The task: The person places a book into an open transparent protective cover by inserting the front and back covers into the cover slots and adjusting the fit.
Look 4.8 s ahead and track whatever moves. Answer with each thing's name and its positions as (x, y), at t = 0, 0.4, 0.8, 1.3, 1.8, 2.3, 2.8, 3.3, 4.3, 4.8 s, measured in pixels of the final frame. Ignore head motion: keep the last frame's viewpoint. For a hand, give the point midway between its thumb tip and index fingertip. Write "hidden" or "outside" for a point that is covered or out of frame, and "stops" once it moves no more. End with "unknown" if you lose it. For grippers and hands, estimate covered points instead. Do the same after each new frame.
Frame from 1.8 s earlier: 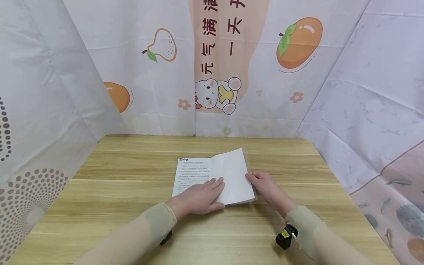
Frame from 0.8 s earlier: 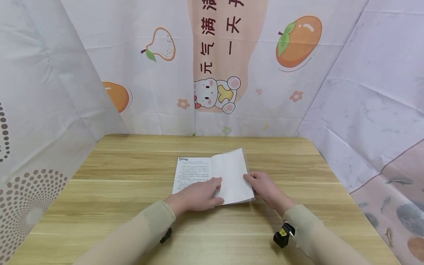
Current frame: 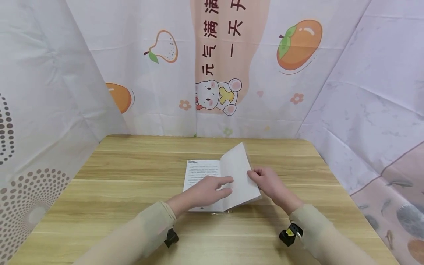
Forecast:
book in a transparent protective cover: (221, 184) (221, 185) (215, 186) (212, 186) stops
left hand: (237, 185) (241, 181) (237, 175) (225, 171) (214, 175) (208, 181) (201, 188) (199, 180) stops
right hand: (251, 177) (248, 176) (239, 172) (226, 182) (221, 197) (223, 204) (225, 204) (228, 201) (230, 186) (231, 181)

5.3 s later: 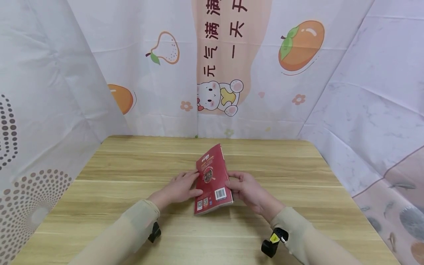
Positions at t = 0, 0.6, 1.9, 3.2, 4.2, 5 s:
book in a transparent protective cover: (213, 181) (219, 177) (216, 178) (218, 173) (223, 182) (220, 187)
left hand: (204, 183) (216, 181) (220, 179) (215, 175) (212, 174) (209, 182)
right hand: (228, 179) (228, 178) (219, 188) (230, 177) (240, 183) (240, 193)

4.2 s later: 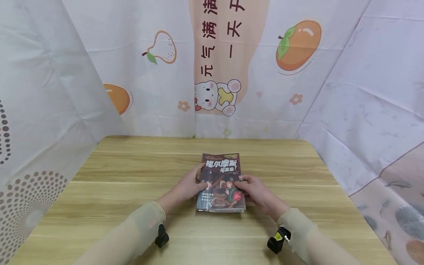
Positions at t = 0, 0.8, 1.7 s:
left hand: (210, 174) (207, 182) (206, 183)
right hand: (238, 183) (238, 193) (236, 186)

